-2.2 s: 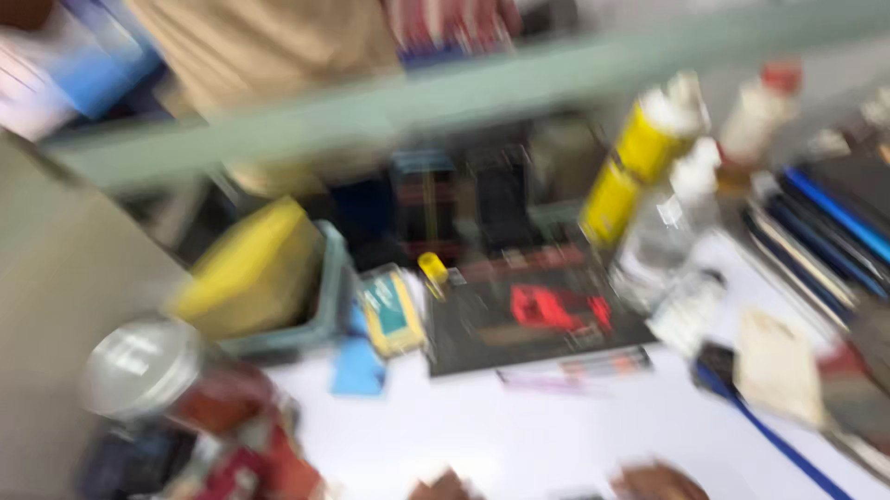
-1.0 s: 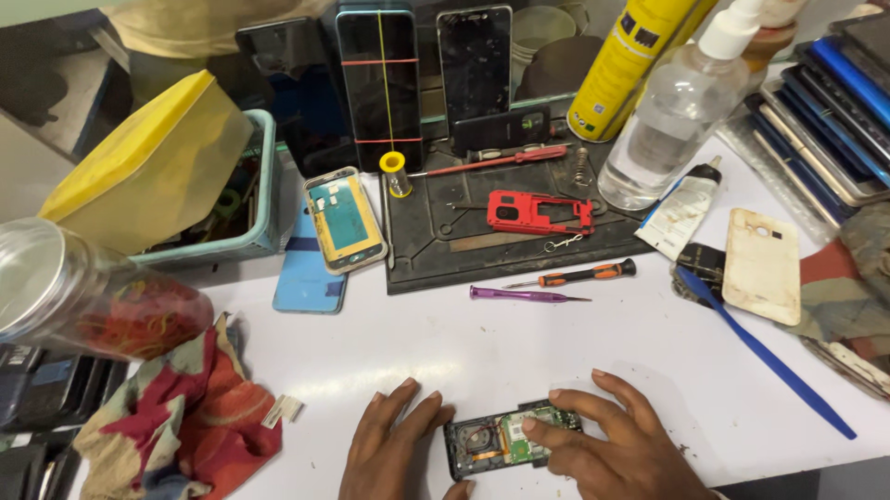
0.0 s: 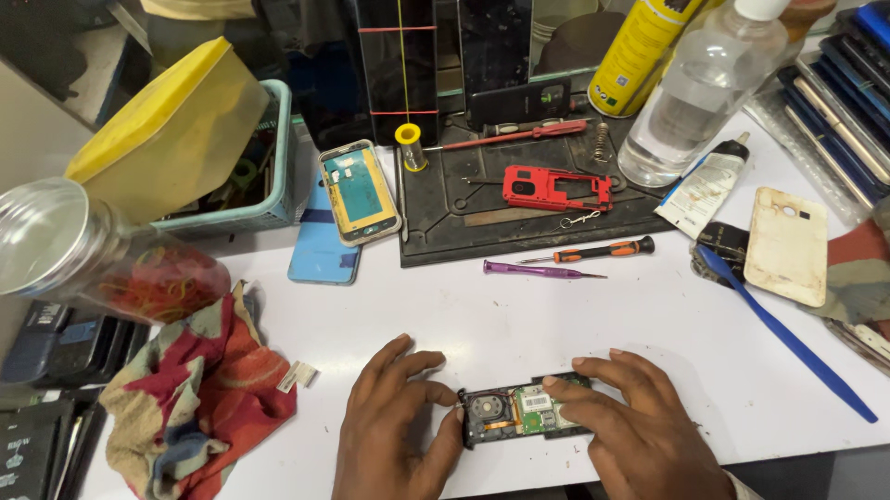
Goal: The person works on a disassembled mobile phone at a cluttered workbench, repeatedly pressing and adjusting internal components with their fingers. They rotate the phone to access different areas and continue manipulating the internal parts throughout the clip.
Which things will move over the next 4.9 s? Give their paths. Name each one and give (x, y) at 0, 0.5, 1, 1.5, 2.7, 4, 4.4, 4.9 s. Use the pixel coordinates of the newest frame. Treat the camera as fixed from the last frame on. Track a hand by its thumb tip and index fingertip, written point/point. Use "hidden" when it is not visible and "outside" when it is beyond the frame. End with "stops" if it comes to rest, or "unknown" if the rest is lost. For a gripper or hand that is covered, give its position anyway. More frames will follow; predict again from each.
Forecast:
left hand: (453, 418)/(447, 404) (452, 420)/(451, 405) (457, 421)/(456, 404) (468, 431)/(461, 410) (462, 444)/(450, 388) (472, 463)/(437, 356) (473, 460)/(443, 357) (478, 461)/(447, 356)
right hand: (607, 439)/(575, 414) (610, 433)/(579, 409) (586, 434)/(535, 396) (567, 433)/(526, 405) (514, 431)/(482, 406) (508, 403)/(496, 388) (528, 382)/(523, 371) (524, 371)/(517, 346)

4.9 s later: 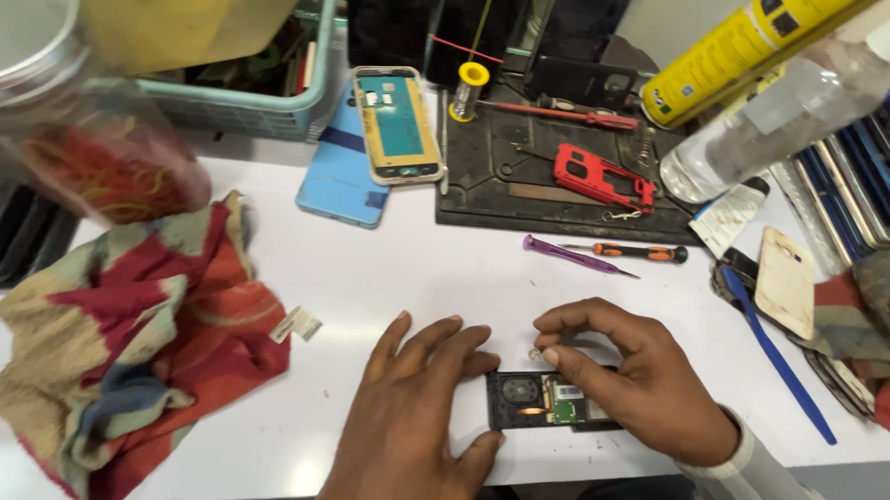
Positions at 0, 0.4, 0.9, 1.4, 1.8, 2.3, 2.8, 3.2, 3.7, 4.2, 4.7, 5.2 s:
disassembled black mobile phone: (553, 400) (548, 402) (539, 407) (538, 409) (552, 409) (571, 408) (561, 405) (562, 407) (559, 408) (554, 405) (546, 409) (555, 404)
left hand: (493, 444)/(480, 330) (480, 446)/(473, 347) (449, 451)/(457, 371) (456, 449)/(458, 361) (487, 457)/(477, 354) (536, 463)/(511, 352) (495, 440)/(491, 362) (500, 407)/(497, 380) (493, 404)/(494, 381) (489, 422)/(487, 352) (507, 454)/(501, 349) (510, 445)/(499, 342)
right hand: (552, 357)/(542, 330) (572, 358)/(558, 333) (597, 440)/(603, 387) (579, 451)/(583, 376) (585, 448)/(587, 371) (595, 443)/(593, 392) (583, 452)/(577, 381) (550, 447)/(537, 382) (546, 440)/(535, 382) (535, 437)/(518, 391) (537, 437)/(521, 391) (539, 385)/(533, 364)

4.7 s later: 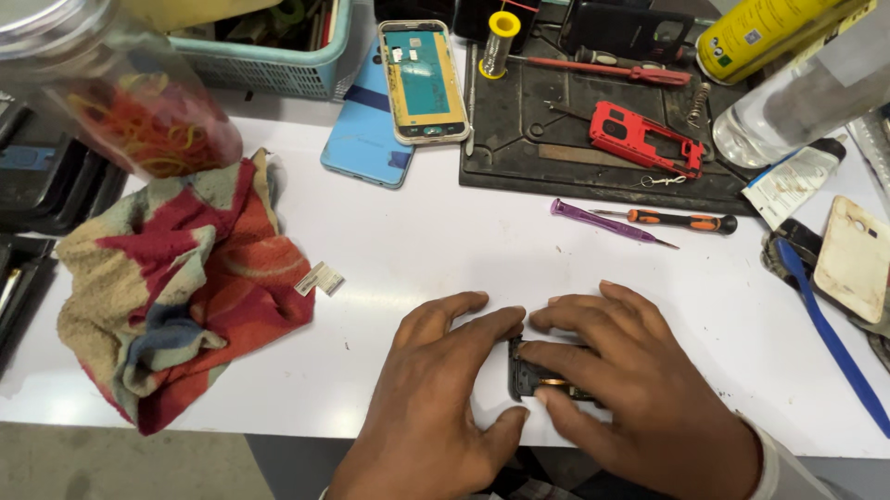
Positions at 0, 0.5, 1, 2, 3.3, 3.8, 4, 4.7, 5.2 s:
disassembled black mobile phone: (559, 375) (568, 371) (582, 374) (569, 377) (571, 381) (578, 390) (580, 390) (592, 387) (598, 382)
left hand: (515, 416)/(515, 312) (519, 408)/(513, 305) (537, 357)/(538, 333) (529, 332)/(533, 320) (524, 418)/(524, 311) (521, 366)/(529, 341) (523, 360)/(527, 337) (520, 369)/(524, 355) (522, 366)/(525, 358)
right hand: (549, 402)/(535, 356) (554, 352)/(549, 331) (563, 362)/(557, 341) (548, 397)/(543, 344) (551, 424)/(539, 354) (563, 439)/(538, 367) (567, 440)/(544, 369) (586, 426)/(568, 356) (612, 417)/(583, 351)

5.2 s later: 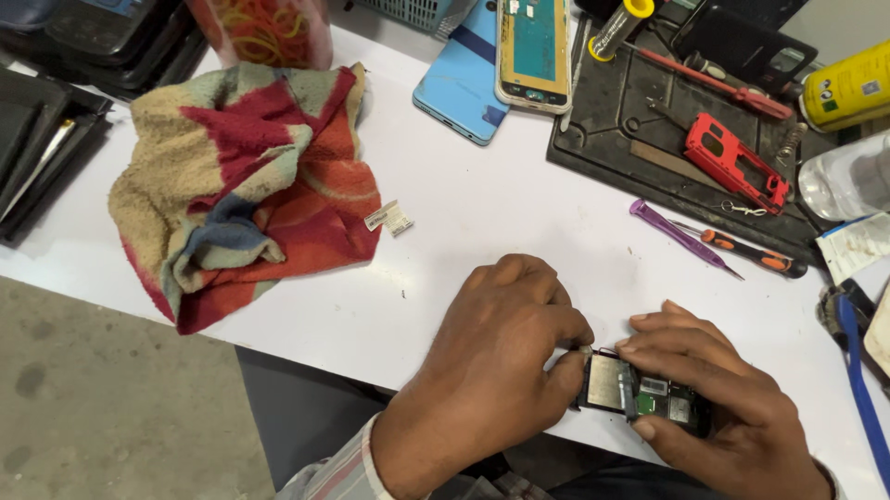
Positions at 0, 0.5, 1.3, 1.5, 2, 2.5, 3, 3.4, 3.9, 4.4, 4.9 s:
disassembled black mobile phone: (641, 392) (641, 395) (632, 396) (634, 397) (638, 398) (643, 401) (631, 400) (630, 402) (633, 403) (619, 403) (615, 404)
left hand: (573, 358)/(577, 351) (578, 365)/(588, 351) (553, 372)/(581, 353) (557, 374)/(582, 347) (581, 369)/(582, 349) (571, 423)/(586, 313) (569, 444)/(588, 333) (566, 439)/(590, 342) (565, 443)/(590, 344) (557, 438)/(575, 354) (560, 438)/(573, 356)
right hand: (636, 429)/(626, 359) (612, 421)/(616, 352) (602, 428)/(608, 356) (601, 431)/(608, 357) (603, 432)/(608, 361) (621, 417)/(615, 352) (606, 409)/(596, 365) (608, 451)/(594, 378) (648, 421)/(618, 362) (626, 383)/(619, 359) (603, 389)/(602, 376)

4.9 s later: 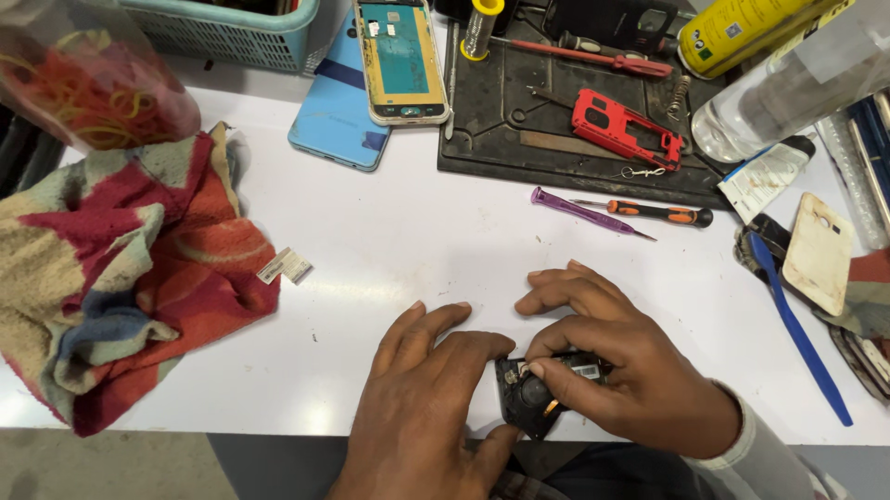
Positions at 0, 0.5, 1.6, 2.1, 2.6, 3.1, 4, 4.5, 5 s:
left hand: (510, 435)/(504, 352) (509, 438)/(504, 351) (515, 433)/(497, 333) (514, 432)/(498, 335) (511, 430)/(495, 340) (521, 429)/(497, 329) stops
right hand: (540, 377)/(537, 364) (527, 374)/(529, 360) (542, 384)/(533, 365) (536, 395)/(518, 378) (524, 391)/(525, 383) (533, 381)/(535, 377) (528, 374)/(532, 373) stops

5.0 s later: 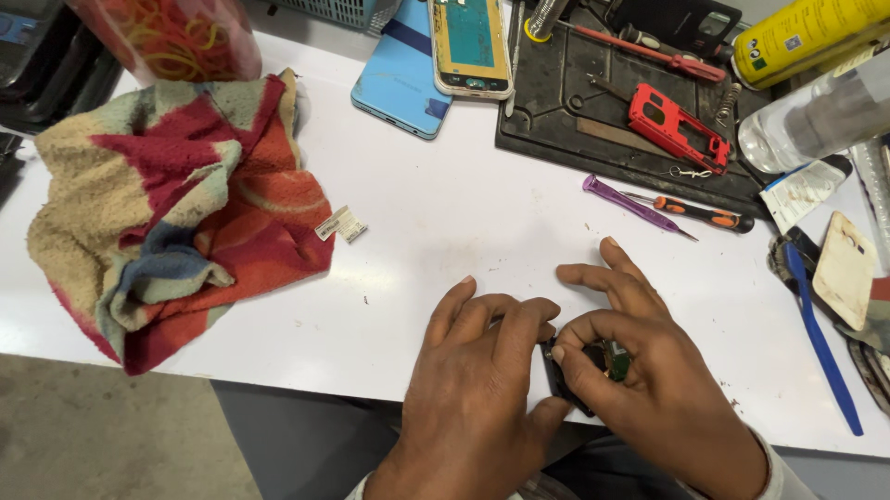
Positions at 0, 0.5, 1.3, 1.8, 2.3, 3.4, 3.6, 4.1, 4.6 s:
left hand: (558, 410)/(548, 306) (560, 412)/(550, 305) (517, 347)/(521, 309) (526, 343)/(519, 315) (515, 351)/(516, 319) (526, 415)/(528, 334) (534, 409)/(533, 329) (553, 355)/(545, 337) (538, 349)/(525, 338)
right hand: (562, 362)/(566, 362) (562, 360)/(562, 356) (612, 405)/(616, 335) (567, 426)/(561, 365) (582, 359)/(574, 329) (567, 361)/(570, 347) (564, 359)/(563, 349) (575, 355)/(571, 338) (572, 348)/(574, 334)

